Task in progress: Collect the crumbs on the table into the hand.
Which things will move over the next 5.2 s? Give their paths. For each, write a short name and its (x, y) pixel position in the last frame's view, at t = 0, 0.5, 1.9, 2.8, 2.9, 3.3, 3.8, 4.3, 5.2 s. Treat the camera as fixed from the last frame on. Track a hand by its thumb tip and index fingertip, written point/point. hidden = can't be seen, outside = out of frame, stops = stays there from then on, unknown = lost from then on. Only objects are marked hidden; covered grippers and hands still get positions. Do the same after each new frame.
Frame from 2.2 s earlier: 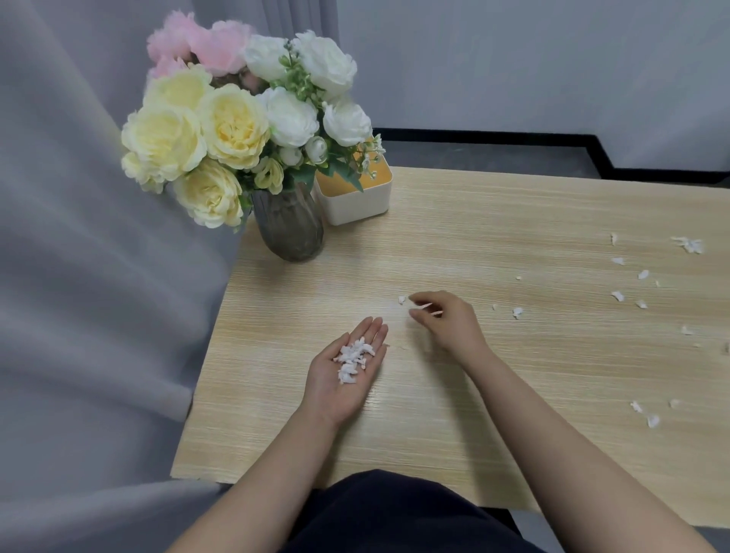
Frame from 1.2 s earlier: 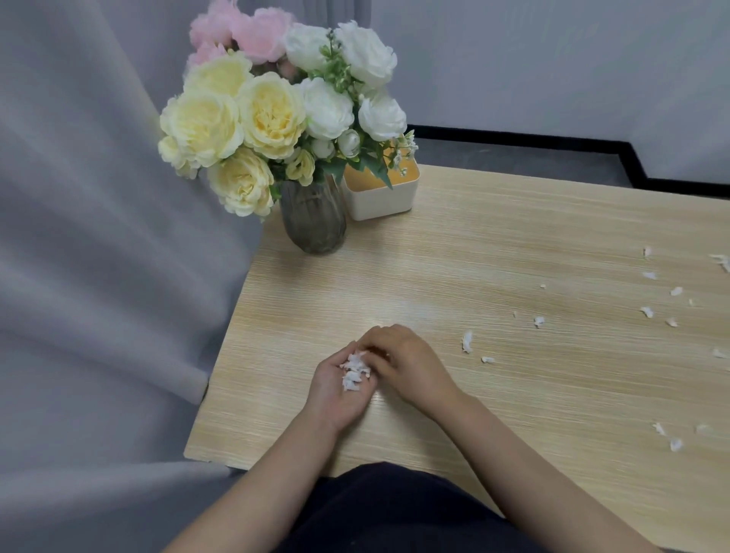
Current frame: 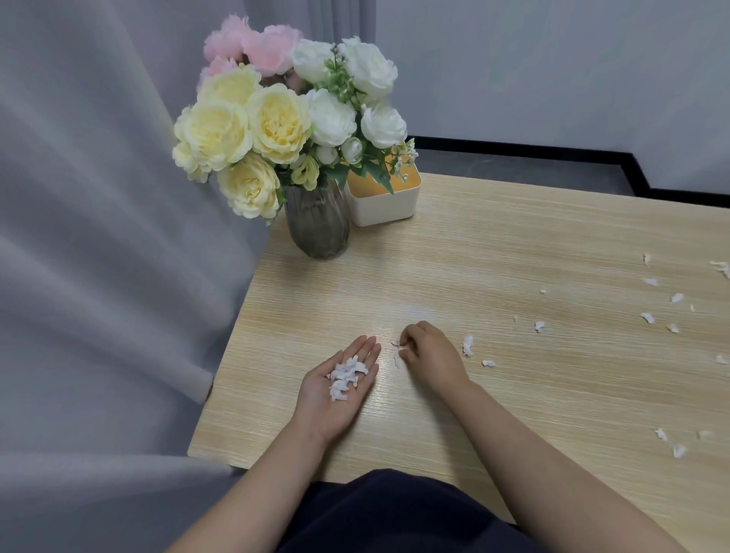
pile of white paper scraps: (347, 376) (345, 379) hidden (394, 370) (394, 371) (392, 374) (394, 374) (397, 378) (467, 357)
small white paper scrap: (488, 363) (488, 363) (488, 363) (488, 363) (487, 363) (469, 348) hidden hidden hidden
left hand: (350, 355)/(375, 342) (348, 356)/(372, 344) (373, 363)/(396, 349) (399, 357)/(428, 345) (399, 358)/(428, 346) (398, 360)/(426, 348) (397, 362)/(425, 351) (412, 358)/(419, 354) (466, 343)/(496, 332)
right hand: (404, 346)/(402, 341) (406, 341)/(399, 341) (354, 385)/(352, 383) (485, 369)/(485, 358) (487, 366)/(484, 361) (467, 349)/(464, 347) (468, 348)/(461, 346) (410, 364)/(400, 361) (548, 302)/(545, 295)

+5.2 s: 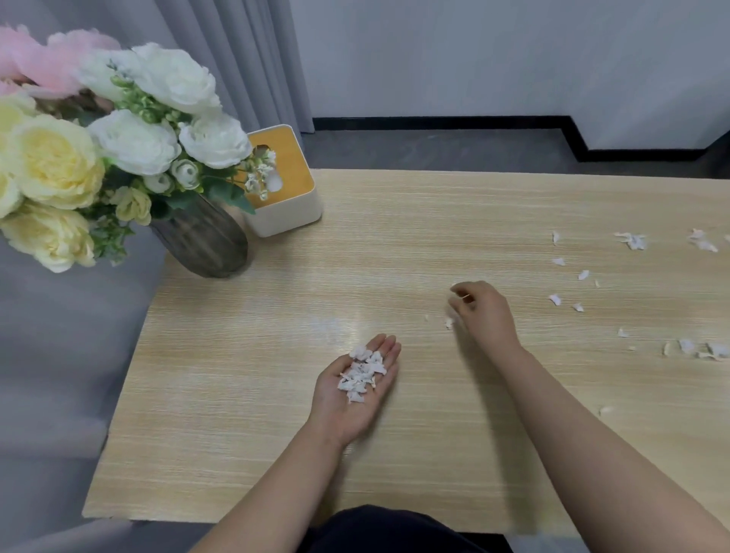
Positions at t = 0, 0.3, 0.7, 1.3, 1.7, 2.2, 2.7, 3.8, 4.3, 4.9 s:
pile of white paper scraps: (362, 374) (370, 361) (382, 360) (374, 374) (372, 378) (410, 387) (429, 400) (596, 371) (630, 327) (571, 312)
small white paper scrap: (449, 323) (449, 323) (449, 323) (436, 316) (429, 319) (401, 357) hidden hidden hidden hidden
left hand: (361, 359)/(390, 344) (371, 348)/(397, 330) (397, 344)/(407, 326) (375, 358)/(404, 341) (370, 361)/(399, 344) (435, 364)/(422, 352) (440, 367)/(467, 364) (602, 350)/(635, 340) (629, 306)/(660, 288) (569, 293)/(593, 276)
right hand: (453, 299)/(452, 291) (455, 288)/(453, 280) (456, 295)/(453, 298) (438, 321)/(429, 305) (429, 318)/(427, 322) (402, 356)/(394, 354) (438, 387)/(427, 384) (652, 350)/(644, 345) (688, 293)/(679, 289) (565, 268)/(560, 238)

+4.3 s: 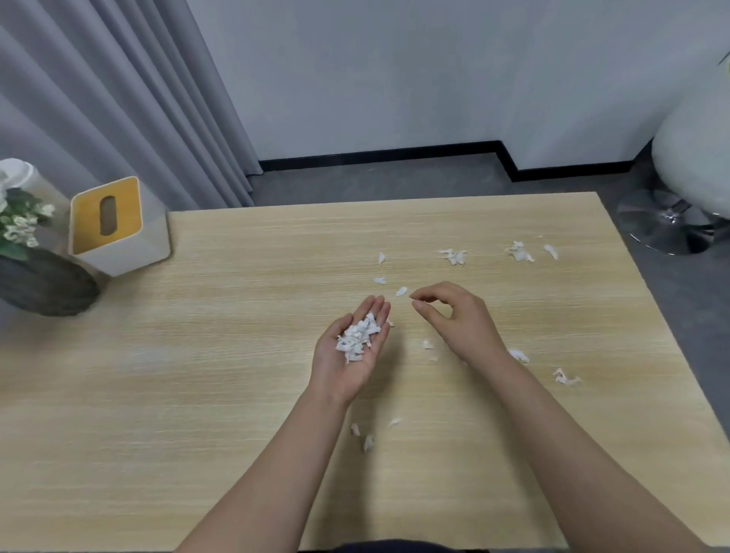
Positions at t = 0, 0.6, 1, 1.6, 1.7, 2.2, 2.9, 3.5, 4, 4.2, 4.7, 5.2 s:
pile of white paper scraps: (358, 337) (331, 327) (317, 331) (310, 339) (311, 341) (336, 360) (346, 371) (336, 382) (331, 386) (334, 386) (348, 391) (345, 391)
small white paper scrap: (401, 291) (401, 291) (401, 291) (401, 291) (401, 291) (401, 291) (401, 291) (401, 291) (396, 297) (365, 317) hidden hidden
left hand: (359, 318)/(383, 300) (333, 310)/(354, 292) (319, 316)/(340, 300) (311, 324)/(332, 309) (312, 327)/(333, 311) (340, 340)/(344, 335) (348, 353)/(371, 336) (337, 364)/(361, 349) (332, 369)/(355, 353) (335, 369)/(356, 352) (353, 374)/(372, 356) (346, 373)/(369, 358)
right hand: (413, 303)/(408, 299) (380, 286)/(382, 258) (381, 279)/(382, 283) (382, 264)/(379, 263) (376, 265)/(372, 264) (342, 334)/(337, 336) (426, 306)/(424, 301) (418, 297)/(413, 294) (401, 295)/(399, 296) (370, 316)/(368, 315) (362, 394)/(356, 388) (395, 331)/(393, 325)

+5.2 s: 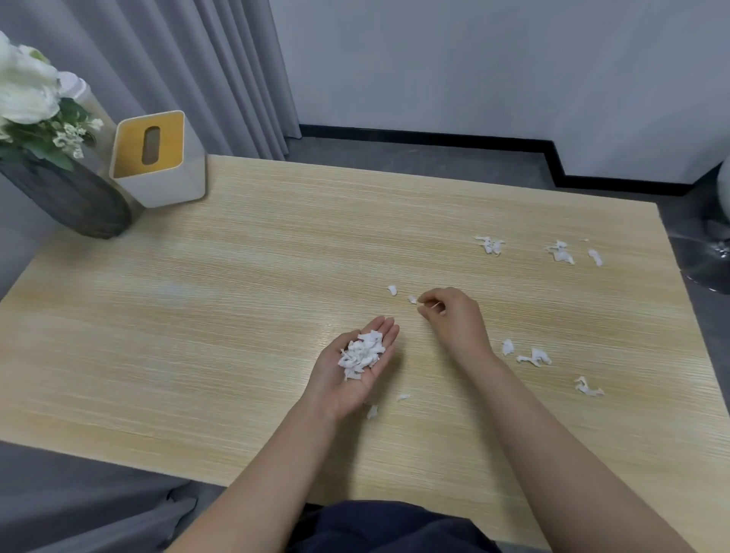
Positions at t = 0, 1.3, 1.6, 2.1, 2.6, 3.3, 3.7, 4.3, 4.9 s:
pile of white paper scraps: (362, 355) (321, 375) (328, 388) (347, 384) (319, 399) (296, 419) (285, 422) (302, 418) (332, 409)
left hand: (365, 338)/(391, 327) (320, 361)/(346, 347) (332, 369)/(351, 360) (348, 368)/(373, 355) (331, 389)/(344, 360) (306, 410)/(324, 377) (296, 414)/(316, 380) (305, 398)/(329, 384) (339, 394)/(367, 379)
right hand: (420, 306)/(418, 301) (378, 299)/(372, 297) (346, 370)/(337, 370) (398, 369)/(390, 360) (403, 398)/(401, 392) (371, 411)/(365, 398) (370, 398)/(369, 397) (368, 383)/(365, 385) (328, 448)/(326, 441)

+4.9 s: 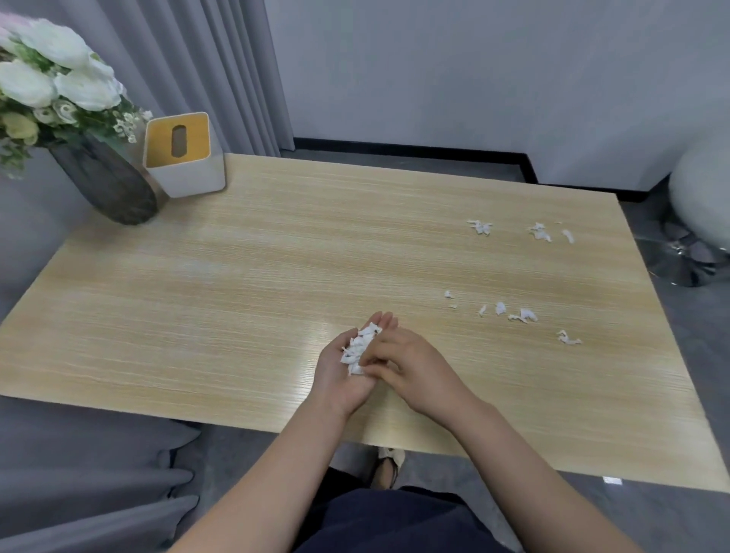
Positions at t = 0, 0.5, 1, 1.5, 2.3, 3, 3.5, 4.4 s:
pile of white paper scraps: (359, 348) (409, 331) (500, 274) (513, 255) (446, 240) (450, 254) (451, 260) (510, 233)
clump of white paper shreds: (480, 227) (480, 227) (480, 227) (480, 227) (478, 227) (466, 225) hidden hidden
left hand: (365, 335)/(388, 322) (415, 320)/(439, 305) (503, 263)/(525, 246) (513, 243)/(534, 227) (447, 231)/(464, 218) (448, 244)/(465, 233) (467, 251)/(479, 240) (511, 224)/(537, 211)
right hand: (363, 368)/(359, 366) (419, 343)/(410, 338) (524, 290)/(523, 285) (540, 260)/(537, 256) (476, 229)/(480, 214) (473, 227)/(468, 225) (462, 264)/(456, 269) (572, 234)/(572, 230)

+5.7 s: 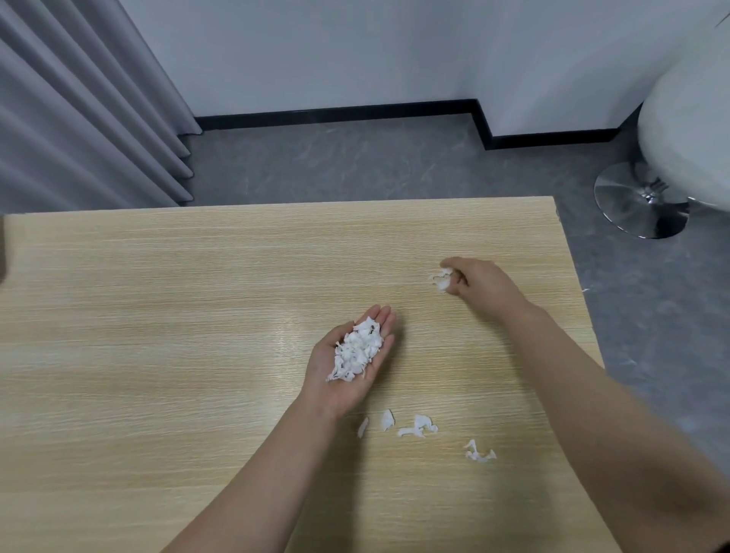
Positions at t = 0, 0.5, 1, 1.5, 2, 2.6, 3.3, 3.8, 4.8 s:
pile of white paper scraps: (356, 349) (349, 360) (358, 362) (346, 385) (359, 366) (340, 377) (310, 463) (270, 491) (199, 514)
clump of white paper shreds: (443, 278) (450, 277) (392, 321) hidden hidden hidden hidden hidden hidden
left hand: (361, 329)/(388, 312) (354, 339)/(381, 322) (361, 342)/(391, 331) (366, 359)/(394, 343) (366, 345)/(394, 330) (348, 357)/(375, 340) (317, 437)/(342, 424) (275, 466)/(308, 445) (212, 510)/(254, 449)
right hand: (452, 283)/(441, 266) (460, 272)/(454, 279) (401, 317)/(399, 311) (343, 392)/(337, 390) (459, 306)/(460, 295) (471, 295)/(461, 302) (339, 425)/(332, 418) (334, 437)/(329, 436) (316, 411)/(313, 414)

